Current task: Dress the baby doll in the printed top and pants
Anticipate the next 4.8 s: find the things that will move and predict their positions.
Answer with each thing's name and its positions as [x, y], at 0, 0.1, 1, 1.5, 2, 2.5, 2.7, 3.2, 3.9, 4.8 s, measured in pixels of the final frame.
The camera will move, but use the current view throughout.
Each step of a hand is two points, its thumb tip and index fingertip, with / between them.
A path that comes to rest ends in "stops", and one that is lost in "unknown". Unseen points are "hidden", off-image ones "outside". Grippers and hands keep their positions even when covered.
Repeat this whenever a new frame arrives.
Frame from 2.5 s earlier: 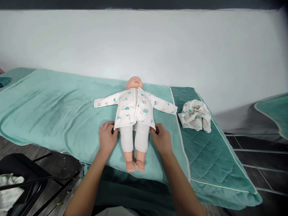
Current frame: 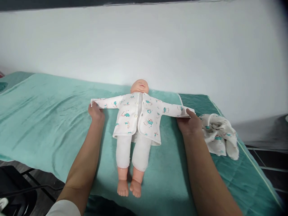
printed baby top: [139, 116] [138, 116] [135, 115] [133, 114] [138, 116] [139, 116] [139, 117] [140, 117] [155, 124] [162, 133]
left hand: [95, 102]/[95, 100] [94, 103]/[93, 101] [110, 102]/[113, 100] [120, 104]/[122, 104] [120, 104]/[123, 103] [122, 114]/[123, 114] [121, 123]/[122, 122] [119, 131]/[119, 130] [109, 125]/[105, 123] [114, 133]/[117, 131]
right hand: [185, 109]/[187, 107] [191, 111]/[197, 110] [143, 97]/[144, 100] [134, 105]/[136, 97] [140, 147]/[140, 132] [149, 140]/[148, 135] [155, 139]/[153, 136] [152, 136]/[153, 133] [166, 137]/[169, 132] [174, 148]/[176, 142]

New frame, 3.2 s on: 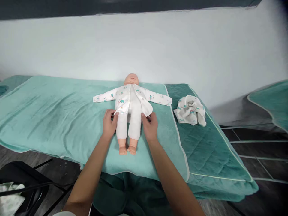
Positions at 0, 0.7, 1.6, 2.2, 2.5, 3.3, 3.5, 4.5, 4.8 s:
printed baby top: [132, 98] [142, 100] [145, 102] [148, 103] stops
printed baby pants: [190, 110] [190, 110] [190, 110] [194, 108] [192, 108] [191, 110] [188, 111] [147, 92] [119, 114]
left hand: [117, 114]/[117, 114] [109, 111]/[106, 110] [114, 117]/[116, 116] [123, 140]/[123, 131] [131, 153]/[134, 142] [131, 141]/[137, 135] [134, 148]/[137, 136] [148, 145]/[143, 122] [124, 119]/[125, 113]
right hand: [143, 114]/[144, 114] [153, 114]/[156, 111] [159, 120]/[161, 117] [184, 119]/[191, 112] [184, 119]/[188, 116] [187, 121]/[190, 116] [186, 120]/[189, 116] [187, 58]/[174, 48] [125, 120]/[121, 93]

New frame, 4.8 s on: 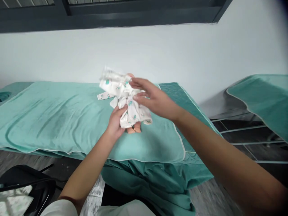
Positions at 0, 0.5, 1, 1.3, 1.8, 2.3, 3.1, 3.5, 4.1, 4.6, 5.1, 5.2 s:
printed baby pants: [127, 99] [126, 96] [134, 112] [134, 119] [132, 113] [133, 116] [131, 116] [134, 116] [133, 128] [133, 135] [137, 131] [136, 128]
left hand: [130, 106]/[130, 103] [122, 107]/[108, 93] [133, 92]/[127, 78] [129, 93]/[123, 90] [128, 88]/[127, 87] [136, 106]/[137, 105] [133, 105]/[135, 102] [136, 106]/[139, 107] [140, 115]/[140, 115] [139, 125]/[140, 127] [142, 126]/[145, 120] [141, 126]/[145, 118]
right hand: [134, 100]/[130, 82] [140, 95]/[135, 93] [131, 73]/[133, 76] [131, 97]/[136, 97] [139, 90]/[135, 100] [142, 86]/[133, 93] [138, 97]/[131, 100] [139, 102]/[132, 103] [140, 115]/[136, 118] [140, 125]/[138, 123] unknown

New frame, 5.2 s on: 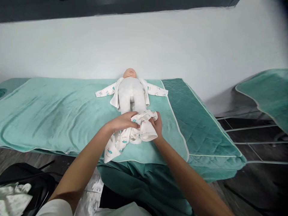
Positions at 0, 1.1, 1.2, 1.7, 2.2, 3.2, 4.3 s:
printed baby pants: [136, 130] [134, 117] [133, 117] [130, 116] [130, 114] [128, 118] [131, 115]
left hand: [141, 128]/[145, 119] [138, 102]/[136, 100] [137, 103]/[136, 100] [129, 100]/[128, 99] [131, 104]/[132, 97] [128, 101]/[125, 99] [131, 102]/[127, 105]
right hand: [148, 116]/[150, 116] [147, 103]/[148, 102] [146, 105]/[147, 102] [130, 106]/[132, 104] [133, 95]/[136, 100] [127, 110]/[128, 106] [135, 98]/[136, 100]

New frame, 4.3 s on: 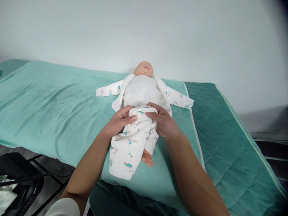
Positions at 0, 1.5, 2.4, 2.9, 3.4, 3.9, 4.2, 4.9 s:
printed baby pants: [134, 137] [137, 127] [144, 147] [143, 159] [140, 159] [133, 153] [135, 152] [131, 150]
left hand: [137, 117]/[132, 118] [136, 116]/[136, 112] [141, 141]/[135, 140] [137, 170]/[135, 168] [130, 161]/[125, 164] [123, 146]/[117, 140] [123, 150]/[119, 142] [120, 140]/[115, 135]
right hand: [145, 112]/[146, 114] [135, 128]/[134, 121] [139, 128]/[138, 124] [140, 136]/[135, 133] [138, 137]/[135, 135] [139, 142]/[139, 139] [138, 138]/[137, 136] [139, 145]/[139, 141]

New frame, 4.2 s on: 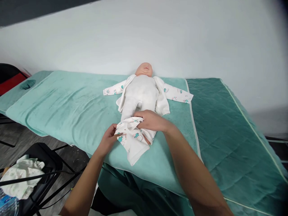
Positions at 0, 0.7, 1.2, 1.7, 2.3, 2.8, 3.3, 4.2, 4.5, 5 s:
printed baby pants: [134, 137] [130, 136] [132, 137] [132, 134] [133, 133] [133, 134] [132, 136] [130, 131] [132, 127] [132, 126]
left hand: [123, 134]/[121, 129] [121, 128]/[118, 124] [118, 123]/[120, 125] [120, 116]/[117, 116] [118, 128]/[119, 135] [119, 124]/[118, 129] [120, 124]/[120, 128] [120, 114]/[119, 118] [119, 115]/[118, 117] [121, 125]/[121, 133]
right hand: [136, 125]/[136, 124] [136, 131]/[137, 128] [134, 123]/[134, 123] [133, 126]/[132, 123] [135, 121]/[133, 120] [135, 123]/[131, 119] [132, 127]/[130, 121] [137, 124]/[133, 123] [137, 117]/[134, 116] [134, 120]/[132, 114]

